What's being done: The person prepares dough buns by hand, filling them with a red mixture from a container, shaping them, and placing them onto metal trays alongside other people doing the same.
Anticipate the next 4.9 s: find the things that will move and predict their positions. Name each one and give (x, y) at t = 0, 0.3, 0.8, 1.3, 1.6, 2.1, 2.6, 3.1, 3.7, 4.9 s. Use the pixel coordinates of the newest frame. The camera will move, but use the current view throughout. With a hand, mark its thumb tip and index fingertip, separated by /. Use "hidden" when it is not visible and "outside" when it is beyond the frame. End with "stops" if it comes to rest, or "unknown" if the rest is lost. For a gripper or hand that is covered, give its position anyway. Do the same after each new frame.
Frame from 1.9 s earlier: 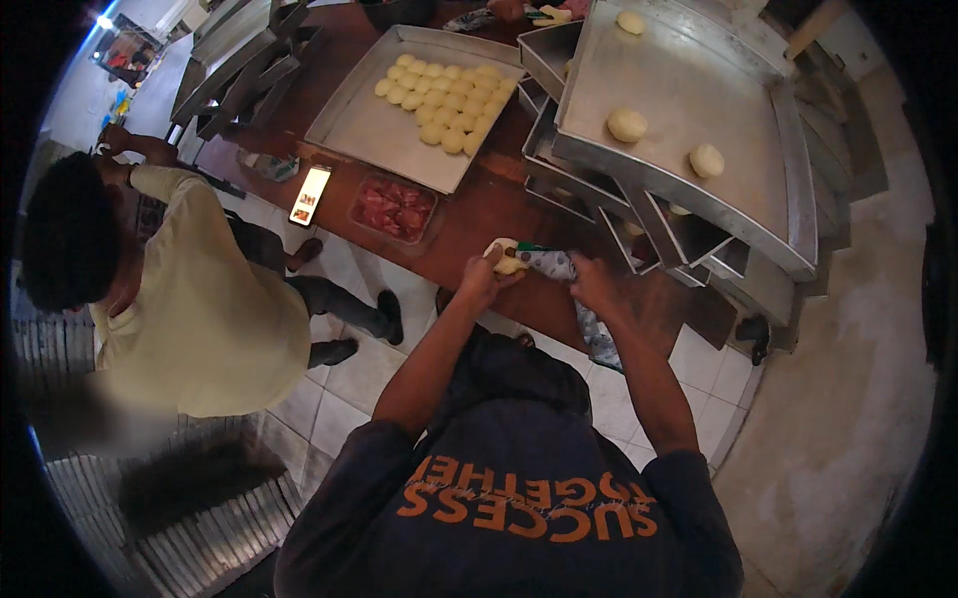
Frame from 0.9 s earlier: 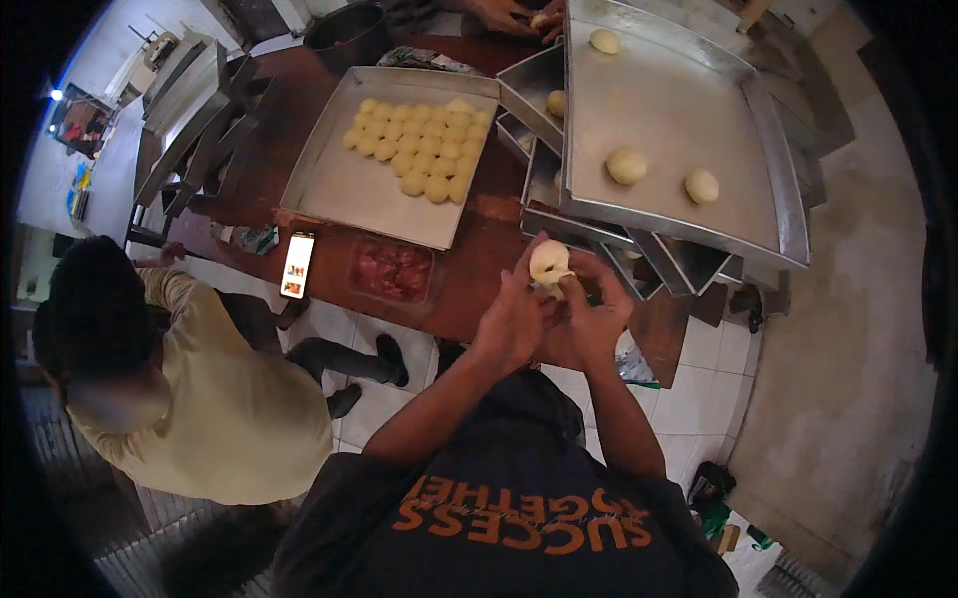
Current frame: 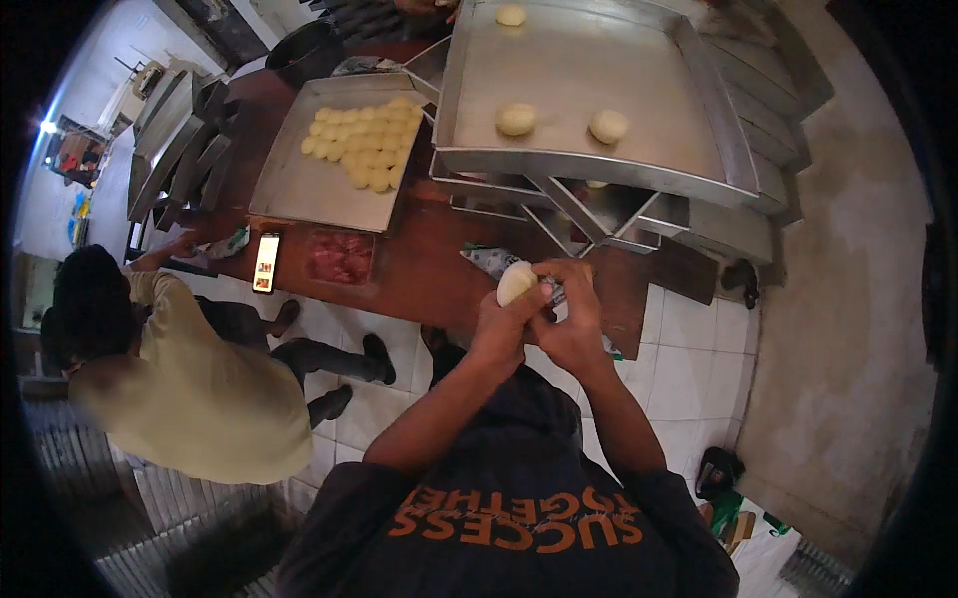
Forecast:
dough bun: (516, 283) (541, 280) (532, 260) (511, 264) (508, 262) (532, 277) (526, 279) (575, 298) (578, 307) (690, 146)
left hand: (536, 279)/(542, 278) (557, 279)/(562, 268) (546, 260)/(556, 255) (528, 265)/(534, 253) (517, 260)/(529, 260) (538, 284)/(548, 275) (539, 294)/(535, 275) (551, 317)/(565, 295) (570, 347)/(570, 320) (391, 307)/(386, 299)
right hand: (537, 298)/(540, 289) (558, 298)/(566, 286) (548, 287)/(550, 269) (530, 279)/(538, 266) (533, 285)/(538, 275) (551, 299)/(552, 280) (546, 304)/(552, 294) (600, 286)/(584, 266) (599, 297)/(559, 294) (708, 137)/(710, 120)

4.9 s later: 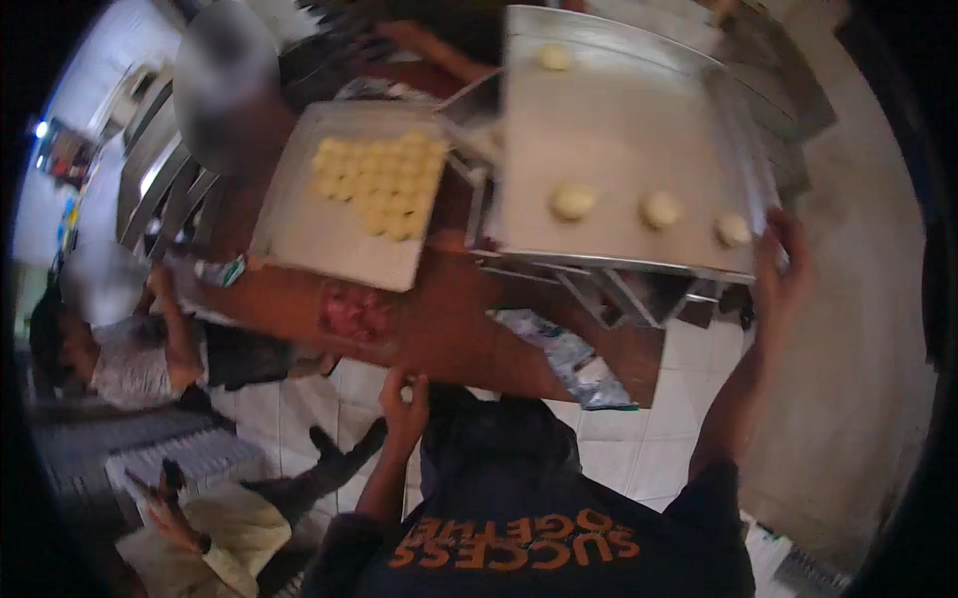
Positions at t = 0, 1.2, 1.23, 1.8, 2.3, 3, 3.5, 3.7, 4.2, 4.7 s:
silver-green piping bag: (569, 356) (569, 356) (569, 356) (569, 356) (569, 356) (575, 350) (557, 346) (556, 349) (597, 393) (597, 393)
dough bun: hidden hidden hidden (344, 249) (281, 257) (471, 345) (477, 318) (476, 320) (491, 345) (511, 342)
small red piece: hidden hidden hidden (570, 195) (524, 242) (524, 242) hidden hidden hidden hidden
left hand: (421, 375)/(416, 366) (340, 242)/(340, 233) (352, 237)/(350, 227) (327, 251)/(331, 254) (271, 249)/(283, 243) (476, 362)/(469, 351) (473, 318)/(479, 310) (472, 321)/(477, 314) (459, 337)/(485, 329) (486, 341)/(519, 326)
right hand: (761, 239)/(766, 220) (348, 306)/(357, 299) (350, 307)/(359, 301) (561, 213)/(563, 208) (607, 294)/(615, 286) (530, 336)/(541, 312) (545, 339)/(545, 314) (549, 339)/(543, 316) (512, 328)/(507, 314) (525, 355)/(521, 333)

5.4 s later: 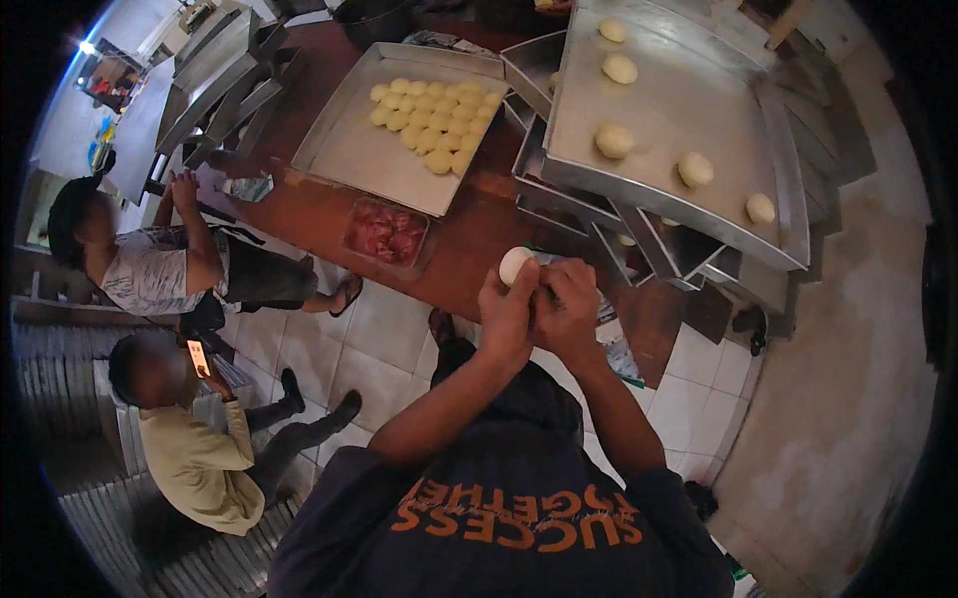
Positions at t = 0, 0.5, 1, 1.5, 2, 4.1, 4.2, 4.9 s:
dough bun: (518, 266) (513, 271) (509, 266) (519, 265) (514, 274) (574, 337) (606, 346) (597, 315)
left hand: (525, 265)/(530, 260) (527, 269)/(535, 263) (524, 268)/(538, 263) (527, 277)/(536, 267) (528, 274)/(539, 265) (566, 357)/(573, 308) (579, 369)/(600, 327) (590, 341)/(607, 320)
right hand: (536, 287)/(538, 274) (532, 286)/(540, 272) (531, 290)/(534, 274) (537, 288)/(539, 273) (534, 298)/(543, 281) (607, 335)/(614, 307) (627, 329)/(614, 304) (628, 314)/(588, 295)

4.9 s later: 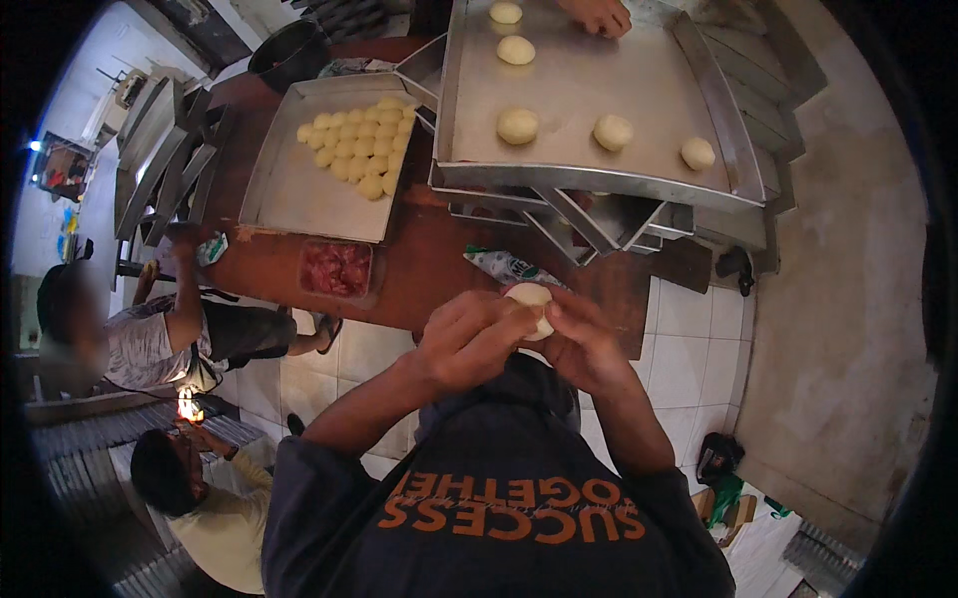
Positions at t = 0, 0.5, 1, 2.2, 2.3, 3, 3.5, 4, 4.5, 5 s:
silver-green piping bag: (515, 269) (515, 269) (515, 269) (554, 294) (555, 291) (532, 288) (555, 300) stops
dough bun: (528, 309) (676, 97) (599, 68) stops
dough bun: hidden hidden hidden (456, 312) (451, 289) (434, 260) (395, 242) (361, 290) (356, 296) (383, 276)
left hand: (526, 337)/(531, 315) (415, 329)/(396, 305) (346, 319)/(340, 305) (451, 310)/(449, 297) (453, 300)/(449, 292) (421, 260)/(435, 254) (364, 260)/(412, 244) (364, 289)/(374, 279) (371, 301)/(391, 286) (364, 277)/(404, 266)
right hand: (557, 303)/(515, 292) (674, 118)/(661, 77) (623, 66)/(616, 58) (503, 288)/(515, 257) (504, 285)/(514, 256) (511, 276)/(515, 248) (415, 266)/(415, 242) (368, 312)/(370, 288) (371, 313)/(361, 297) (395, 299)/(388, 287)

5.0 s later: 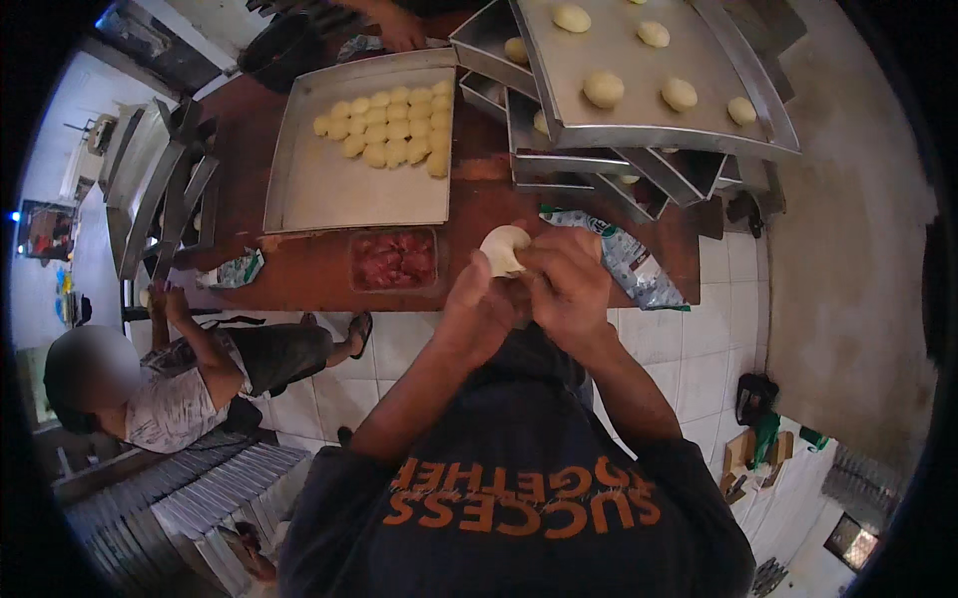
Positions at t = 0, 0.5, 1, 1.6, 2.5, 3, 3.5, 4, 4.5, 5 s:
dough bun: (504, 250) (508, 229) (516, 221) (552, 210) (655, 259) (665, 253) (760, 5) (700, 41) stops
dough bun: hidden hidden hidden hidden hidden hidden hidden hidden (362, 143) (325, 194)
left hand: (487, 253)/(516, 237) (510, 230)/(531, 223) (529, 220)/(537, 208) (563, 215)/(567, 206) (658, 270)/(664, 226) (677, 273)/(682, 259) (500, 314)/(485, 297) (424, 308)/(412, 299) (388, 146)/(358, 147) (334, 200)/(331, 184)
right hand: (522, 272)/(519, 259) (531, 253)/(531, 228) (543, 237)/(545, 209) (583, 229)/(588, 209) (689, 253)/(690, 224) (705, 235)/(671, 227) (757, 19)/(756, 7) (715, 37)/(710, 26) (538, 298)/(537, 286) (559, 274)/(563, 263)

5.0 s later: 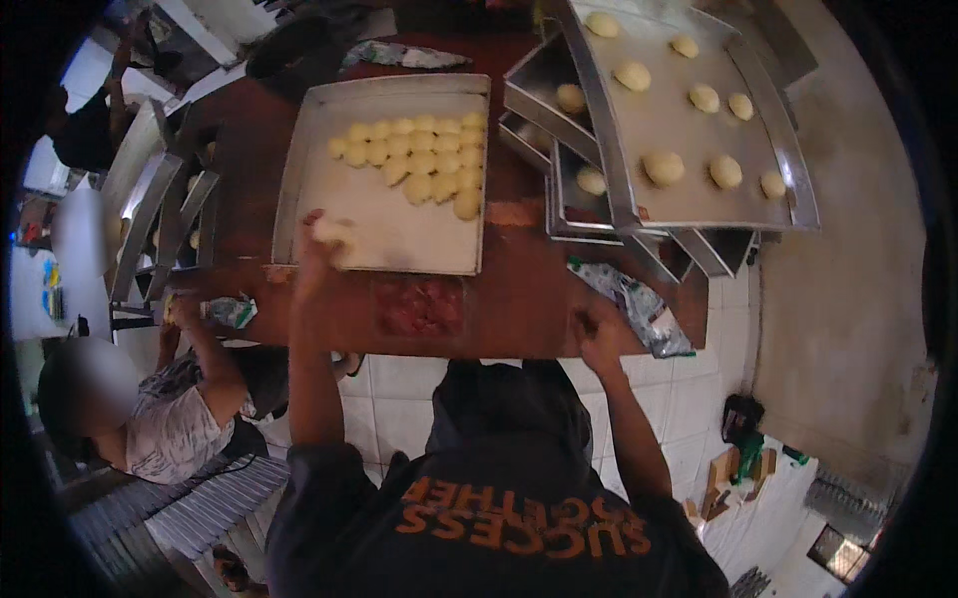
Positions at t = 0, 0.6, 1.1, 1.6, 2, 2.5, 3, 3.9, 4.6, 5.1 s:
dough bun: (335, 239) (517, 299) (546, 293) (568, 317) (601, 286) (589, 300) (542, 304) (540, 367) (543, 487) (544, 544)
left hand: (347, 247)/(342, 228) (519, 311)/(514, 309) (537, 289)/(541, 281) (549, 305)/(561, 294) (567, 302)/(593, 274) (591, 300)/(579, 283) (536, 287)/(546, 279) (546, 365)/(546, 347) (545, 489)/(542, 468) (549, 545)/(543, 534)
right hand: (577, 321)/(580, 310) (589, 288)/(592, 255) (617, 294)/(603, 272) (583, 290)/(573, 275) (609, 293)/(607, 271) (601, 314)/(603, 295) (561, 316)/(563, 296) (562, 372)/(560, 363) (558, 481)/(550, 485) (548, 535)/(538, 534)

